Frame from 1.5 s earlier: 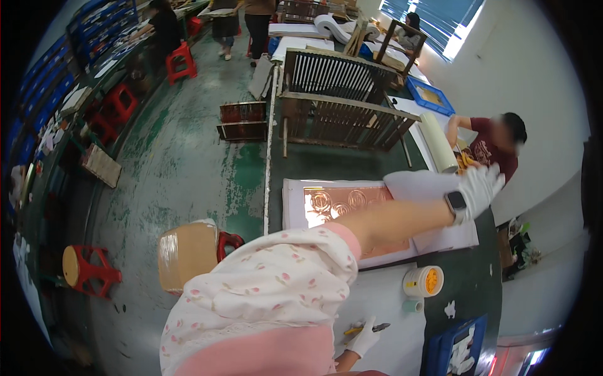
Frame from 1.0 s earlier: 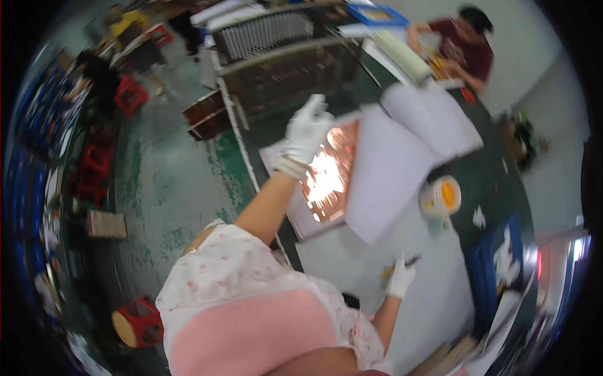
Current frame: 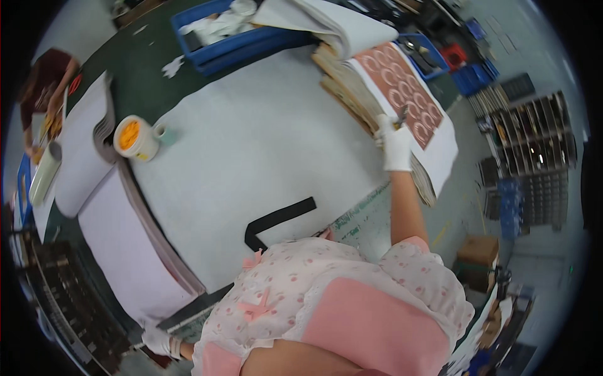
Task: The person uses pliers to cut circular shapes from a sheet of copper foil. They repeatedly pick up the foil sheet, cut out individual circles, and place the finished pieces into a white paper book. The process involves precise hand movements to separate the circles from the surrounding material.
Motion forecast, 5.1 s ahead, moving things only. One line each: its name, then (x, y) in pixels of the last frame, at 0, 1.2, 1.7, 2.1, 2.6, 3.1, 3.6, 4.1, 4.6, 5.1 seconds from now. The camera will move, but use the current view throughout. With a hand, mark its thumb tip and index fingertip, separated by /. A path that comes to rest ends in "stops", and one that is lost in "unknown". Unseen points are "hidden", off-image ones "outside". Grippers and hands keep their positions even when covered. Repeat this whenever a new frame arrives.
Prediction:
yellow-handled cutting pliers: (399, 122) hidden (342, 137) (300, 197) (312, 204) (305, 121) (200, 139) (206, 167) (204, 171) (201, 168)
copper foil sheet with circles: (399, 91) (447, 75) (226, 149) (205, 178) (190, 184) (155, 231) (200, 209) (219, 214) stops
white paper book page: (130, 246) (121, 267) stops
left hand: (137, 317)/(151, 331) (185, 240)/(189, 235) (206, 196)/(221, 178) (183, 199)/(185, 190) (177, 202)/(167, 188) (137, 230)/(131, 204) (190, 237)/(193, 209) (228, 262)/(212, 212) (226, 257)/(213, 211) (211, 241)/(213, 214)
right hand: (380, 121)/(380, 128) (479, 91)/(481, 81) (322, 145)/(329, 145) (292, 198)/(293, 203) (296, 210)/(300, 216) (271, 131)/(282, 132) (227, 89)/(162, 99) (228, 100)/(186, 106) (212, 107)/(194, 109) (214, 116)/(197, 113)

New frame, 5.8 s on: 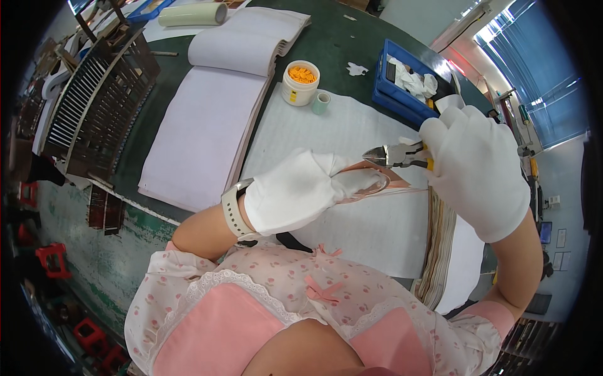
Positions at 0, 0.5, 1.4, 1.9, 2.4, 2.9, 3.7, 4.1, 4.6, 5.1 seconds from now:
yellow-handled cutting pliers: (410, 155) (408, 156) (417, 142) (470, 111) (465, 140) (439, 117) hidden hidden (427, 117) (404, 138)
copper foil sheet with circles: (376, 182) (374, 183) (366, 187) (337, 162) (333, 163) (355, 152) (346, 151) (342, 144) (350, 159) (341, 179)
left hand: (346, 194)/(368, 176) (352, 194)/(367, 178) (351, 190)/(369, 164) (279, 109)/(298, 103) (236, 91)/(258, 86) (264, 105)/(319, 132) (285, 135)/(294, 129) (286, 128)/(296, 123) (299, 136)/(313, 135) (294, 190)/(303, 191)
right hand: (438, 159)/(443, 145) (431, 160)/(441, 146) (442, 130)/(446, 128) (468, 101)/(448, 109) (436, 130)/(429, 127) (420, 101)/(417, 100) (410, 102)/(413, 94) (408, 96)/(411, 93) (408, 112)/(410, 112) (388, 138)/(392, 142)

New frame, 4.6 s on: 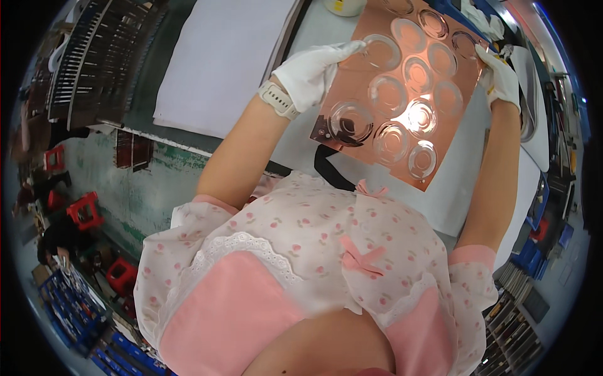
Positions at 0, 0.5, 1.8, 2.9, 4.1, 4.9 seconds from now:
yellow-handled cutting pliers: (499, 59) (469, 75) (337, 161) (336, 159) (383, 164) (434, 167)
copper foil sheet with circles: (410, 83) (394, 105) (389, 108) stops
left hand: (349, 45)/(366, 47) (339, 111)/(349, 113) (344, 116)/(345, 122) (345, 116)/(343, 123) (334, 109)/(335, 115) (324, 133)/(312, 149)
right hand: (478, 47)/(480, 48) (450, 70)/(454, 76) (318, 174)/(333, 178) (317, 163)/(330, 176) (366, 161)/(365, 168) (435, 159)/(426, 160)

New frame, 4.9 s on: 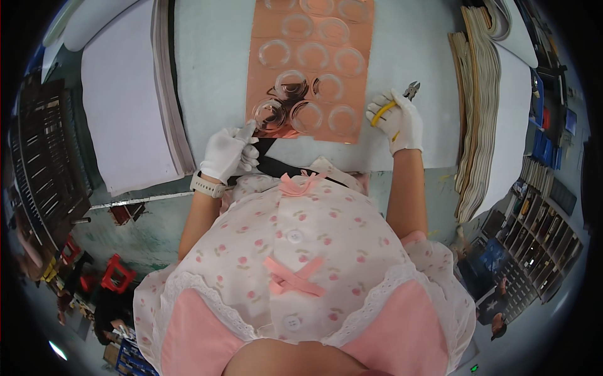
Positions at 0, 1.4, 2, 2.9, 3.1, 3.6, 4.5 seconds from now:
yellow-handled cutting pliers: (398, 101) (389, 84) (393, 65) (388, 13) (390, 31) (390, 61) (394, 64)
copper foil sheet with circles: (311, 58) (305, 70) stops
left hand: (254, 121)/(251, 142) (359, 72)/(355, 30) (364, 74)/(358, 26) (364, 74)/(359, 19) stops
right hand: (395, 92)/(385, 95) (372, 72)/(375, 69) (372, 57)/(375, 55) (373, 10)/(374, 6) (375, 30)/(375, 23) (375, 60)/(375, 49) (379, 62)/(378, 54)

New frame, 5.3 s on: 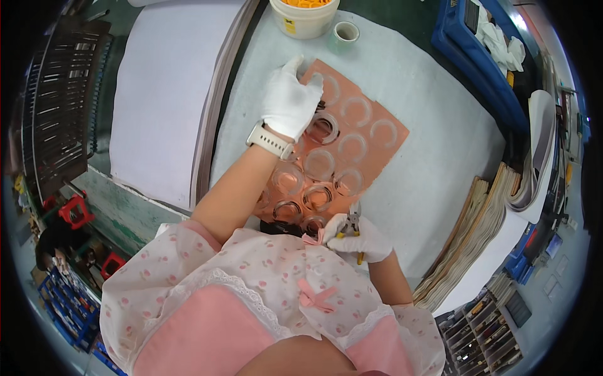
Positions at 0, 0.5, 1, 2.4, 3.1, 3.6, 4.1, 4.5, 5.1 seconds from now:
yellow-handled cutting pliers: (351, 230) (381, 230) (435, 206) (398, 344) (394, 340) (393, 339) (391, 342) (391, 339) (390, 336)
copper foil sheet with circles: (325, 153) (333, 158) (336, 175) (344, 341) (343, 343) (345, 342) (345, 340) (352, 327) (347, 347)
left hand: (318, 77)/(299, 59) (345, 81)/(315, 65) (369, 109)/(366, 101) (335, 336)/(352, 329) (331, 336)/(344, 333) (331, 333)/(346, 332) (333, 334)/(340, 330) (327, 315)/(352, 311) (336, 343)/(350, 340)
right hand: (334, 249)/(329, 240) (373, 214)/(369, 234) (415, 181)/(430, 206) (451, 355)/(446, 359) (451, 355)/(446, 363) (450, 354)/(445, 362) (446, 354)/(440, 363) (452, 350)/(441, 362) (452, 349)/(442, 361)

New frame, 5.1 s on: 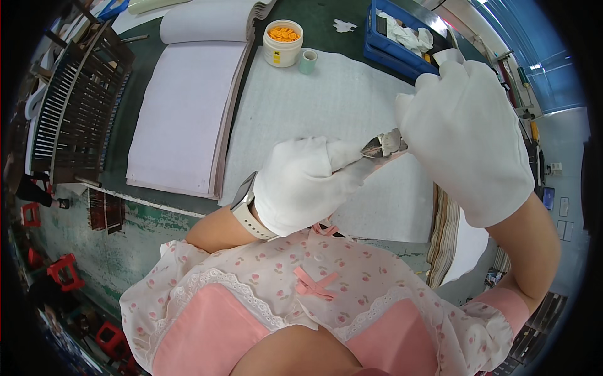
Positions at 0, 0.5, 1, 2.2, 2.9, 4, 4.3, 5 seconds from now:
yellow-handled cutting pliers: (396, 142) (396, 142) (397, 142) (419, 49) (325, 133) (284, 116) (272, 155) (468, 275)
copper foil sheet with circles: (376, 166) (376, 167) (382, 163) (337, 165) (260, 127) (183, 106) stops
left hand: (366, 165)/(373, 155) (351, 165)/(368, 153) (358, 168)/(374, 154) (325, 117)/(324, 107) (215, 82)/(212, 90) (260, 76)/(238, 65) (256, 92)/(232, 67) (409, 197)/(412, 183)
right hand: (438, 123)/(437, 127) (441, 122)/(440, 126) (430, 118)/(433, 122) (393, 60)/(411, 66) (309, 131)/(310, 132) (270, 112)/(271, 114) (254, 162)/(256, 163) (473, 262)/(470, 261)

